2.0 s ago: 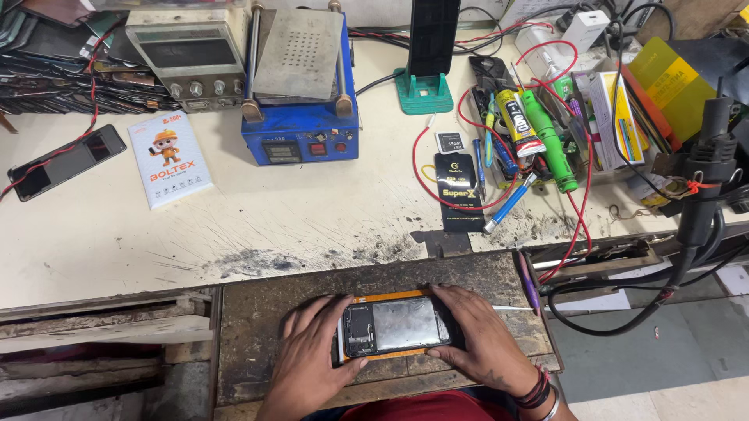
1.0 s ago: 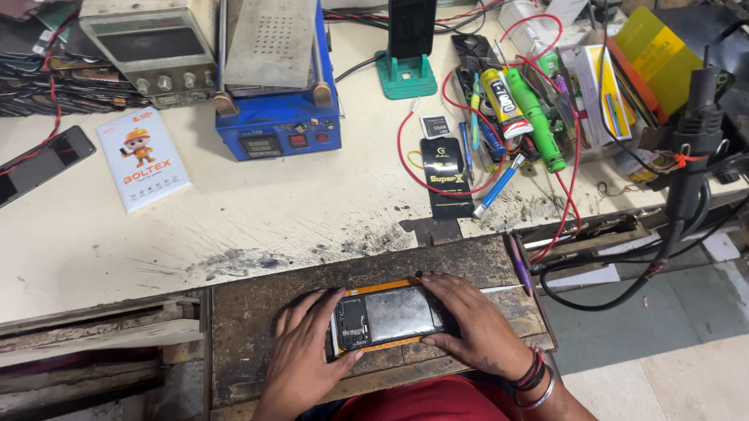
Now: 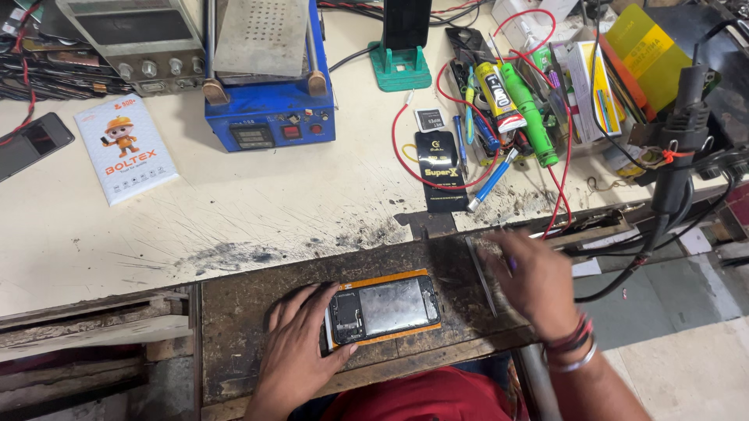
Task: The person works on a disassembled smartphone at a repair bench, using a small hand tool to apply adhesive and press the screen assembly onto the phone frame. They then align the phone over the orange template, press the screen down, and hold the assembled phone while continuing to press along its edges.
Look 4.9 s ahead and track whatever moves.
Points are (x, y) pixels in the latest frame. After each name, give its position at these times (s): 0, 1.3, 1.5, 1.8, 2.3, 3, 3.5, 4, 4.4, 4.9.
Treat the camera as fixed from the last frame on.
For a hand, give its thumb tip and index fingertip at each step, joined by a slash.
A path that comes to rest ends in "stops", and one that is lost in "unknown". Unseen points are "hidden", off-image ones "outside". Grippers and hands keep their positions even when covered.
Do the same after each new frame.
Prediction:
small blue screwdriver: (510, 262) (478, 292) (480, 301) (457, 287) (451, 282) hidden hidden hidden hidden hidden
left hand: (354, 348)/(330, 279) (361, 354)/(338, 281) (361, 358)/(337, 287) (360, 363)/(336, 289) stops
right hand: (483, 253)/(490, 238) (497, 323)/(471, 262) (485, 322)/(475, 287) (478, 299)/(468, 282) (483, 297)/(453, 278) (463, 291)/(458, 285) stops

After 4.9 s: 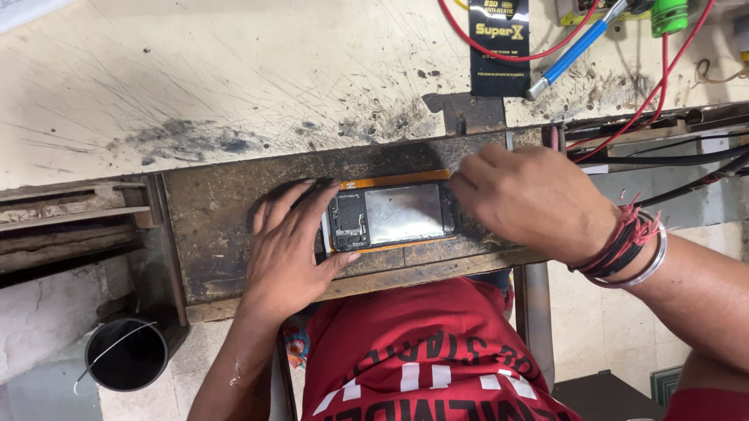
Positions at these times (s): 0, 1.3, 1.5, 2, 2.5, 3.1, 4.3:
small blue screwdriver: hidden (467, 208) (472, 213) (480, 218) (480, 218) (480, 219) hidden
left hand: (356, 259)/(332, 184) (370, 213)/(367, 210) (342, 213)/(340, 207) stops
right hand: (485, 192)/(476, 183) (482, 217)/(480, 204) (489, 222)/(486, 212) (500, 228)/(493, 219) (504, 232)/(492, 222) (501, 231)/(493, 222) (498, 245)/(491, 233)

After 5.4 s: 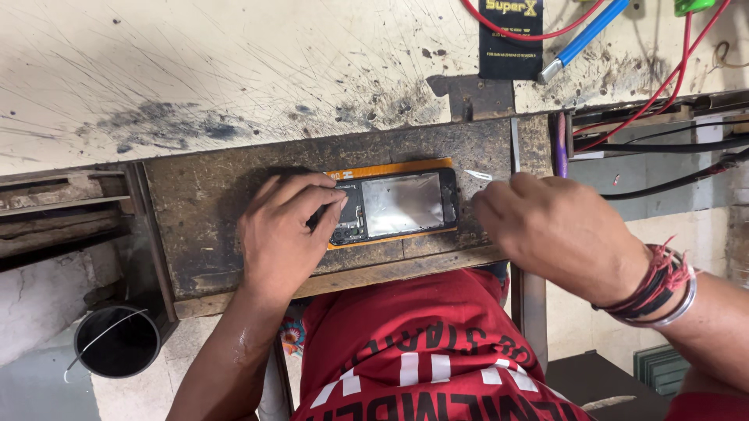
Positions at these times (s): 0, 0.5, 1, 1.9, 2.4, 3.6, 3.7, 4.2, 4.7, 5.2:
small blue screwdriver: hidden hidden hidden (405, 206) (398, 204) (475, 195) (452, 188) (401, 181) (399, 178) hidden
disassembled smartphone: (392, 205) (392, 205) (391, 205) (388, 203) (388, 203) (389, 201) (392, 201) (400, 204) (403, 203) (375, 206)
left hand: (338, 202)/(336, 196) (338, 200)/(335, 195) (340, 199)/(335, 194) (370, 206)/(369, 196) (349, 203)/(346, 195) (342, 239)/(326, 147) (345, 246)/(337, 152) (360, 252)/(356, 156) (363, 251)/(361, 155) (356, 251)/(352, 158)
right hand: (510, 227)/(493, 213) (509, 225)/(492, 213) (512, 223)/(486, 207) (420, 208)/(415, 197) (417, 207)/(412, 196) (487, 204)/(482, 187) (476, 200)/(466, 181) (428, 189)/(410, 174) (431, 188)/(410, 173) (410, 195)/(412, 185)

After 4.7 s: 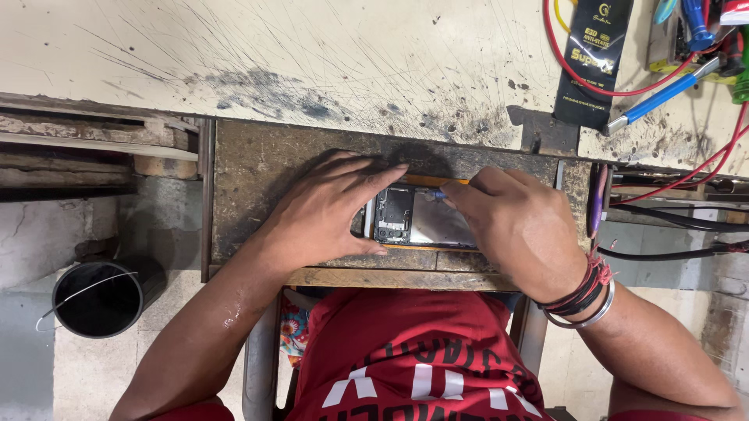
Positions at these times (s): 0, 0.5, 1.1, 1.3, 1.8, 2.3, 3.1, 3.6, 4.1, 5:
small blue screwdriver: (438, 194) hidden hidden hidden hidden hidden (439, 184) (419, 195) (408, 192) hidden
disassembled smartphone: (433, 219) (405, 217) (399, 219) (396, 219) (399, 218) (402, 218) (432, 213) (430, 216) (418, 216) (383, 220)
left hand: (380, 258)/(402, 166) (374, 256)/(393, 167) (380, 256)/(395, 169) (380, 255)/(399, 168) (378, 253)/(396, 168) (376, 253)/(394, 170) (388, 236)/(396, 171) (388, 201)/(385, 188) (380, 188)/(381, 179) (375, 192)/(380, 179)
right hand: (466, 210)/(449, 191) (445, 213)/(448, 204) (438, 210)/(439, 199) (441, 209)/(435, 197) (441, 211)/(437, 200) (439, 206)/(438, 196) (470, 201)/(441, 180) (435, 201)/(430, 186) (431, 203)/(419, 189) (405, 212)/(415, 203)

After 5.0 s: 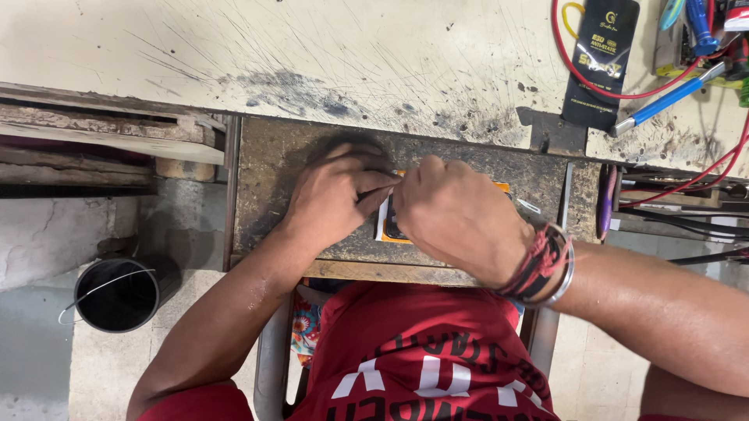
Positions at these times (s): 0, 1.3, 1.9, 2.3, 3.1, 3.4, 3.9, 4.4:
small blue screwdriver: hidden hidden hidden hidden (430, 182) (428, 184) (420, 214) hidden
disassembled smartphone: (394, 220) (398, 224) (394, 226) (398, 225) (437, 215) (437, 215) (430, 213) (450, 205)
right hand: (416, 211)/(426, 202) (417, 204)/(418, 194) (416, 208)/(410, 195) (422, 204)/(425, 195) (444, 194)/(432, 175) (437, 192)/(436, 178) (441, 225)/(429, 211) (421, 253)/(418, 236)

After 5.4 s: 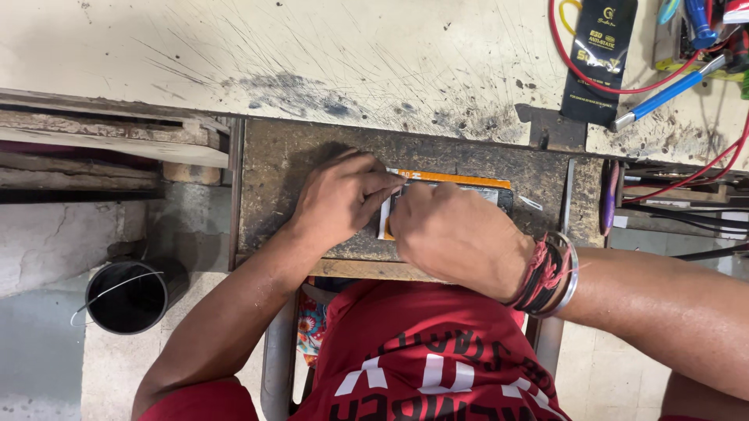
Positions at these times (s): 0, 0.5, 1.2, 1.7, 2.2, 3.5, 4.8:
small blue screwdriver: hidden hidden hidden (456, 198) (429, 210) (476, 205) (451, 227)
disassembled smartphone: (459, 192) (399, 216) (404, 215) (429, 213) (435, 216) (432, 211) (444, 211)
left hand: (391, 192)/(397, 184) (396, 192)/(401, 182) (399, 192)/(403, 183) (396, 186)/(409, 174) (401, 190)/(407, 182) (362, 66)/(381, 62) (400, 180)/(405, 161)
right hand: (419, 232)/(423, 219) (428, 233)/(431, 219) (431, 225)/(434, 218) (456, 219)/(433, 202) (447, 219)/(441, 204) (485, 211)/(487, 200) (468, 238)/(460, 221)

